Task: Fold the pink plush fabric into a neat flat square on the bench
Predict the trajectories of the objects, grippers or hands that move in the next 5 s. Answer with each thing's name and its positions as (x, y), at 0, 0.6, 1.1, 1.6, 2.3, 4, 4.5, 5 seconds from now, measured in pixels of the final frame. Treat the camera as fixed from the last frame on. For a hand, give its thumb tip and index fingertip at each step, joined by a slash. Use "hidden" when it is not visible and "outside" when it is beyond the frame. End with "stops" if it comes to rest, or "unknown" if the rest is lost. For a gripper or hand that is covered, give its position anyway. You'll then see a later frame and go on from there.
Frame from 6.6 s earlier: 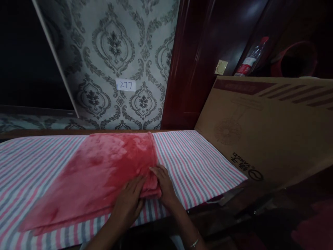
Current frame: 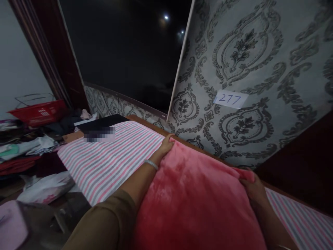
left hand: (173, 144)/(174, 137) (184, 144)/(182, 138) (191, 160)/(189, 150) (180, 150)/(178, 144) (181, 146)/(179, 139) unknown

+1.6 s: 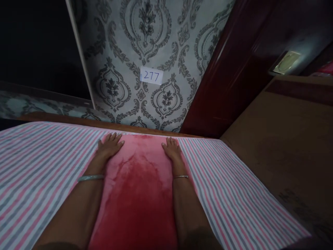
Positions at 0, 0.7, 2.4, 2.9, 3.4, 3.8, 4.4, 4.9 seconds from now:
right hand: (163, 143)/(166, 138) (164, 140)/(168, 133) (169, 144)/(172, 138) (144, 168)/(144, 156) (159, 169)/(162, 158) (175, 175)/(177, 163) (140, 209)/(140, 185) (161, 211)/(164, 187)

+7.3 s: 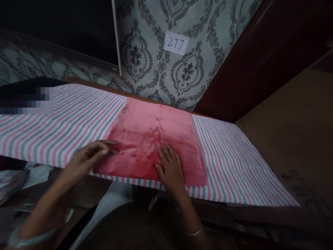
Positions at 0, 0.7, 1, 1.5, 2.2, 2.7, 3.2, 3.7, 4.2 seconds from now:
right hand: (157, 164)/(158, 149) (155, 162)/(157, 147) (160, 137)/(158, 123) (160, 123)/(162, 117) (180, 124)/(184, 121) (162, 115)/(162, 109) (174, 116)/(178, 112) (176, 116)/(180, 113) (161, 123)/(162, 117)

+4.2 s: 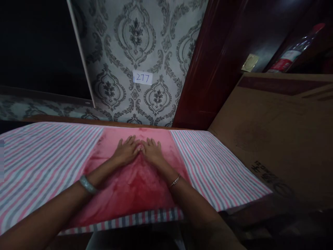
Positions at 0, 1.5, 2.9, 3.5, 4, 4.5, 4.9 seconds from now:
left hand: (136, 147)/(136, 139) (135, 178)/(136, 162) unknown
right hand: (143, 147)/(143, 140) (152, 171)/(152, 156) (161, 191)/(160, 171) (143, 197)/(144, 177) (175, 189)/(176, 174) (161, 170)/(162, 154) (142, 156)/(142, 146)

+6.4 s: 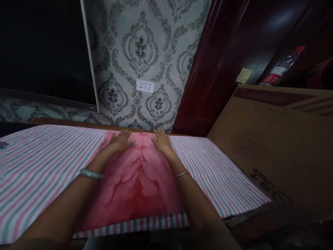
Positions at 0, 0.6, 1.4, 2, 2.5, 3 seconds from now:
left hand: (135, 140)/(133, 132) (139, 149)/(140, 143) (125, 138)/(122, 132) (140, 143)/(142, 138) (126, 138)/(122, 135) (125, 134)/(123, 129)
right hand: (154, 138)/(156, 130) (145, 148)/(144, 143) (161, 143)/(165, 136) (145, 143)/(145, 138) (157, 141)/(159, 137) (157, 140)/(160, 134)

